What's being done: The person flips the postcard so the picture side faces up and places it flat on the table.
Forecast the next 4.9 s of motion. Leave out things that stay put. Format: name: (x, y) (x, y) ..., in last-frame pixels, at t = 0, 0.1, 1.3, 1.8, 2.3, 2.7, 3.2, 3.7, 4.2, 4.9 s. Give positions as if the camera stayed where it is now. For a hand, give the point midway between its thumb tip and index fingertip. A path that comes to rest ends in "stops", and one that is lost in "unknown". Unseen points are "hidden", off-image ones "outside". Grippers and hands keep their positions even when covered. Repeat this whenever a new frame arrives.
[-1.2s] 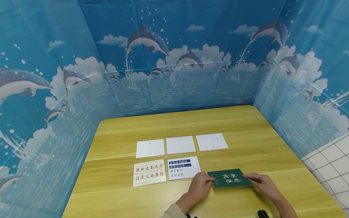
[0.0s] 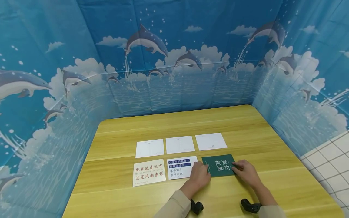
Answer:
left hand: (213, 169) (213, 169) (213, 168) (213, 168) (213, 169) (213, 169) (188, 153) (141, 146) stops
right hand: (238, 167) (237, 166) (236, 164) (237, 165) (237, 166) (237, 165) (221, 151) (180, 142) (167, 141) (170, 145)

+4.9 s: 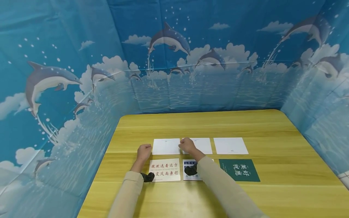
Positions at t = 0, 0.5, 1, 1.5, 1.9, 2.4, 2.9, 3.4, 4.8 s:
left hand: (157, 146) (157, 146) (158, 149) (158, 147) (157, 147) (157, 147) (156, 149) (156, 154) (158, 149)

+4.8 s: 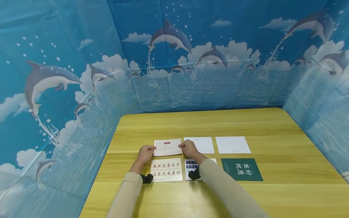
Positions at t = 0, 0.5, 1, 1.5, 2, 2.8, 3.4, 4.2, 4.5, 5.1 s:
left hand: (160, 149) (161, 148) (161, 148) (161, 149) (161, 149) (170, 140) (189, 144) (190, 148) stops
right hand: (185, 147) (184, 149) (184, 149) (184, 150) (184, 150) (199, 144) (219, 144) stops

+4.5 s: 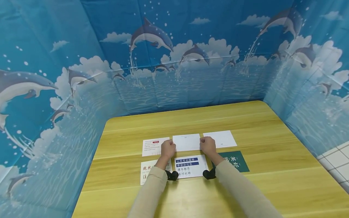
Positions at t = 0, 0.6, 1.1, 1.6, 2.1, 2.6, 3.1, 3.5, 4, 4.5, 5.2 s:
red postcard with three text columns: (187, 142) (187, 142) (187, 142) (187, 142) (188, 145) (188, 149) (189, 151) (188, 147) (187, 144) stops
left hand: (177, 146) (179, 145) (180, 141) (179, 142) (180, 146) (179, 150) (179, 153) (179, 149) (180, 146) (180, 148) (180, 150)
right hand: (206, 141) (206, 141) (206, 139) (207, 139) (208, 142) (209, 147) (208, 150) (207, 145) (203, 144) stops

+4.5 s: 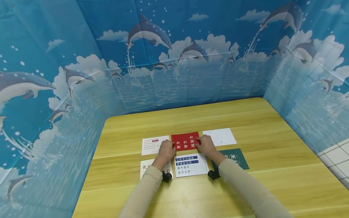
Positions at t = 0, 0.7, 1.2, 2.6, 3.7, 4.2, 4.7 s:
left hand: (180, 146) (180, 149) (191, 136) (211, 145) (215, 141) (211, 143) (213, 145)
right hand: (201, 142) (201, 143) (212, 136) (239, 136) stops

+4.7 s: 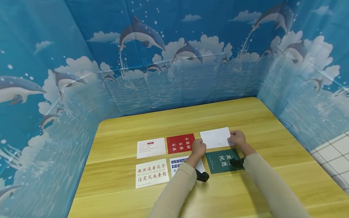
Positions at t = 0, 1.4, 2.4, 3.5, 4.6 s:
red postcard with two text rows: (215, 138) (218, 138) (221, 144) (222, 151) (215, 138)
left hand: (209, 145) (209, 141) (213, 146) (212, 152) (211, 143)
right hand: (235, 136) (237, 134) (242, 143) (243, 151) (232, 139)

